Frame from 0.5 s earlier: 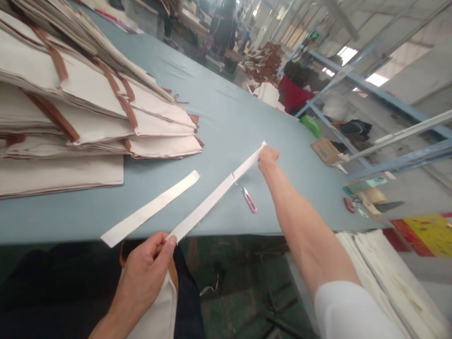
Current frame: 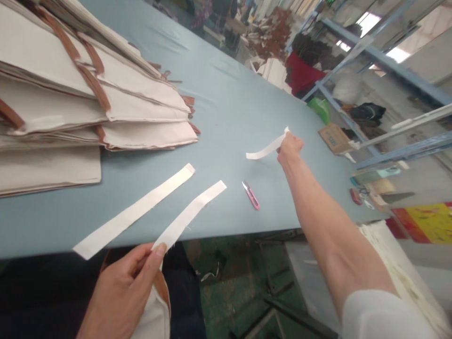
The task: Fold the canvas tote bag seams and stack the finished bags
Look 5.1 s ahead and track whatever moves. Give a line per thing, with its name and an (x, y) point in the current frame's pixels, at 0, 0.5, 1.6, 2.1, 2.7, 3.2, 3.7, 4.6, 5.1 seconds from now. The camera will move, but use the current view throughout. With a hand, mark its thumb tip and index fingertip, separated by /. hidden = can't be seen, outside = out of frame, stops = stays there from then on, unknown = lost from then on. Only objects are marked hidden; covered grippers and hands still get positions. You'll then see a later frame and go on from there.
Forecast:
white fabric strip: (190, 212) (184, 230) (99, 323) stops
frayed white fabric strip: (269, 149) (294, 188) hidden hidden hidden hidden hidden hidden hidden
left hand: (167, 249)/(163, 261) (165, 260)/(159, 254) unknown
right hand: (285, 124)/(281, 129) (292, 143)/(301, 173) unknown

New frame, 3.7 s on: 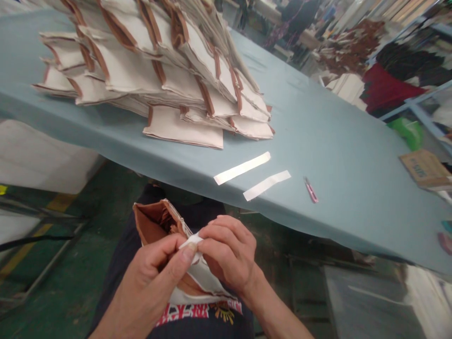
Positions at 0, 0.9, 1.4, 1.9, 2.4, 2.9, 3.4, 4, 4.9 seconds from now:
frayed white fabric strip: (191, 243) (221, 211) (191, 207) (189, 211) (206, 229) (192, 273) (179, 263) (184, 261) (177, 300)
right hand: (205, 248)/(193, 249) (217, 177)/(220, 185) (185, 143)/(193, 153) (183, 143)/(188, 152) (243, 170)/(247, 173) (232, 232)/(234, 233) (196, 286)/(185, 256) (186, 270)/(178, 271) (153, 312)/(184, 290)

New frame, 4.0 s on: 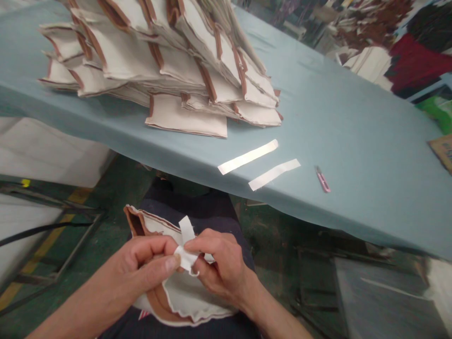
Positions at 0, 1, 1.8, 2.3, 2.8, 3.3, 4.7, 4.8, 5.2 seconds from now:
frayed white fabric strip: (187, 247) (181, 283) (185, 260) (189, 256) (200, 259) (200, 238) (194, 235) stops
canvas tote bag with brown trim: (181, 279) (181, 279) (164, 251) (160, 263) (171, 247) (175, 239) (167, 231) stops
left hand: (181, 257)/(167, 278) (176, 271)/(165, 290) (138, 223)/(142, 253) (123, 286)/(126, 309) (168, 248)/(167, 267) (181, 221)/(178, 247) (177, 228)/(182, 248) (178, 227)/(182, 249) (176, 223)/(180, 246)
right hand: (189, 255)/(181, 256) (156, 292)/(188, 274) (180, 254)/(193, 265) (184, 249)/(192, 265) (188, 256)/(202, 267) (191, 235)/(200, 247) (184, 229)/(194, 241) stops

